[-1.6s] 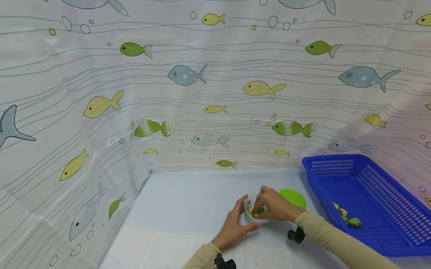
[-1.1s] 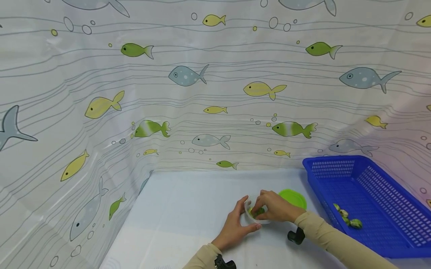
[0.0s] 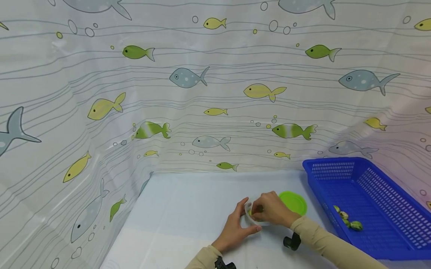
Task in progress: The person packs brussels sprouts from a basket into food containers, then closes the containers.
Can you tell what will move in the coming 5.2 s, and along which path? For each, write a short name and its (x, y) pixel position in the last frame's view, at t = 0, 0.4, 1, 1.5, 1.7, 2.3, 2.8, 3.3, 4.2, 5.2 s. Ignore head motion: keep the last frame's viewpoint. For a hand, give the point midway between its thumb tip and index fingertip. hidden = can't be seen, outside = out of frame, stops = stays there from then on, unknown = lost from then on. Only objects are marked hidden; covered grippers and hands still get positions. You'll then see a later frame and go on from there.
right hand: (248, 217) (256, 207) (305, 182) (326, 194) (329, 203) (329, 208) (329, 207) (329, 208) (322, 203) (320, 202)

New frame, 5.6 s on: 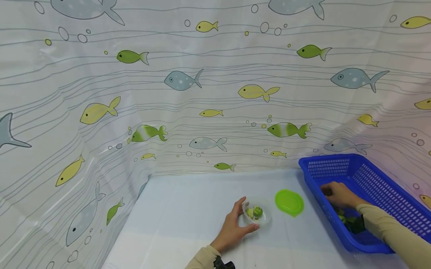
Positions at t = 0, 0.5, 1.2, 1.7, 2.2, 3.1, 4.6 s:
small pale brussels sprout: hidden hidden hidden hidden (319, 182) (308, 179) (270, 204)
right hand: (315, 197) (313, 197) (316, 196) (318, 192) (315, 184) (305, 179) (266, 204)

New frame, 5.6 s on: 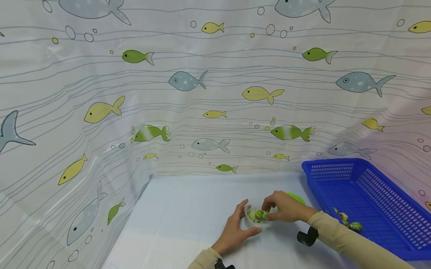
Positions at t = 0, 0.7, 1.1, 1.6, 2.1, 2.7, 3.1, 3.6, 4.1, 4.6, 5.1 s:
right hand: (261, 218) (260, 221) (260, 222) (260, 223) (265, 209) (296, 194) (316, 189) (329, 206) stops

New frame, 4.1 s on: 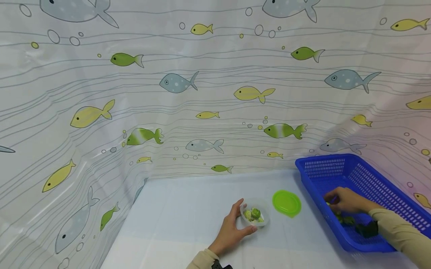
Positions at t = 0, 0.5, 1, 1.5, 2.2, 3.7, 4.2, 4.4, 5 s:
light green brussels sprout: (329, 205) (328, 204) (329, 205) (329, 204) (328, 200) (312, 181) (298, 183) (293, 185) (274, 198)
right hand: (324, 206) (322, 204) (322, 206) (323, 205) (323, 202) (309, 182) (296, 184) (291, 186) (271, 197)

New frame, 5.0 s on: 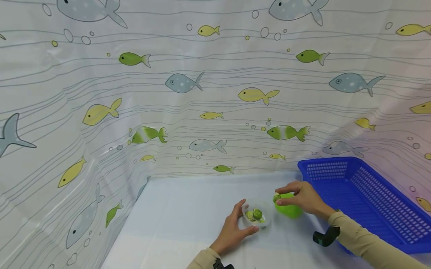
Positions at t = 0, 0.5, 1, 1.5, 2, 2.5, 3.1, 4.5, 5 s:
light green brussels sprout: (277, 198) (267, 203) (258, 205) (255, 206) stops
right hand: (273, 197) (262, 202) (254, 204) (250, 207) (248, 208) (249, 210) (250, 209) (251, 207) (273, 192)

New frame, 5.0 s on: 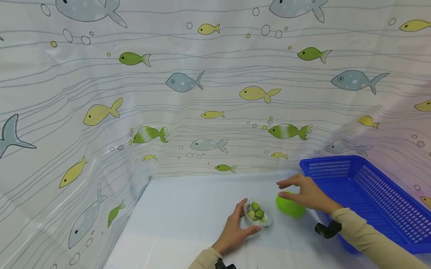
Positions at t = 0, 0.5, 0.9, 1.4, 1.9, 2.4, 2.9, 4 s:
right hand: (275, 191) (313, 179) (329, 200) (339, 211) (339, 213) (335, 209) (332, 207) (334, 210)

